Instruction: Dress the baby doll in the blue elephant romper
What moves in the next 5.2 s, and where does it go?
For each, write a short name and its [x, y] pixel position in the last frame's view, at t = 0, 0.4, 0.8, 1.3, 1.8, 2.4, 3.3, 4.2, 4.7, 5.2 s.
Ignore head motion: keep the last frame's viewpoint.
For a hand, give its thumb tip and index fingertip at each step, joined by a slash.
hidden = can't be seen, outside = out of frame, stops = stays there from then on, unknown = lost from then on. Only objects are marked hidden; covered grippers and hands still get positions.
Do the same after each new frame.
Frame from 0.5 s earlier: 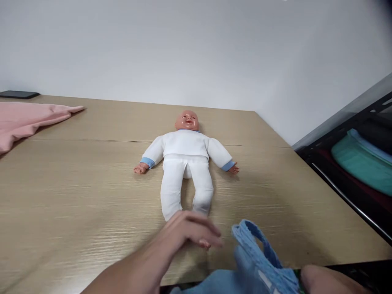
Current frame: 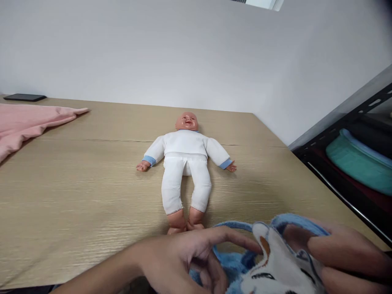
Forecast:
blue elephant romper: hidden [225, 242] [204, 226] [200, 230] [192, 232] [195, 214] [195, 222] [197, 219] [199, 226] [193, 229]

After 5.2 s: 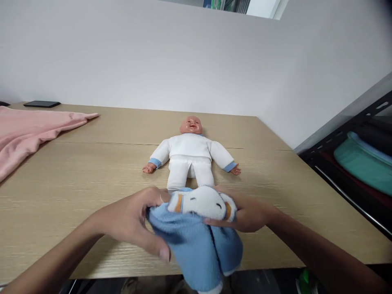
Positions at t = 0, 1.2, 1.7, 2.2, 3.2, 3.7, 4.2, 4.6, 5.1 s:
blue elephant romper: [199, 229] [194, 226] [188, 237] [187, 226] [191, 210] [204, 212] [210, 216] [212, 219] [208, 212]
left hand: [180, 255]/[175, 230] [180, 219]/[180, 216] [169, 235]/[170, 231] [166, 220]/[169, 205] [157, 199]/[158, 194] [203, 202]/[194, 197] [211, 227]/[213, 217] [211, 207]/[220, 203] [208, 221]/[211, 216]
right hand: [203, 229]/[205, 222] [194, 219]/[182, 205] [191, 236]/[179, 208] [185, 224]/[177, 203] [198, 201]/[210, 205] [201, 188]/[213, 199] [227, 219]/[212, 205] [226, 211]/[208, 206] [221, 212]/[211, 212]

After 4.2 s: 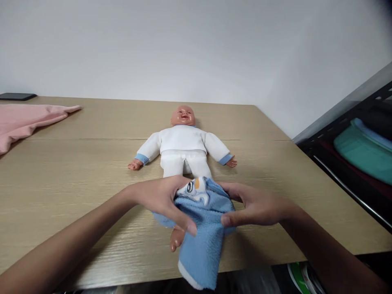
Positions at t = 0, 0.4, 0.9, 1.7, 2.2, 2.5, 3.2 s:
blue elephant romper: [201, 220] [202, 224] [199, 216] [201, 204] [206, 211] [209, 219] [208, 232]
left hand: [200, 237]/[204, 221] [202, 211]/[212, 204] [197, 228]/[202, 219] [204, 214]/[204, 207] [200, 213]/[200, 205] [201, 215]/[199, 206] [193, 229]/[202, 210]
right hand: [219, 226]/[204, 206] [219, 216]/[199, 208] [213, 216]/[203, 213] [212, 196]/[209, 181] [215, 216]/[213, 205] [215, 226]/[206, 205] [213, 231]/[211, 208]

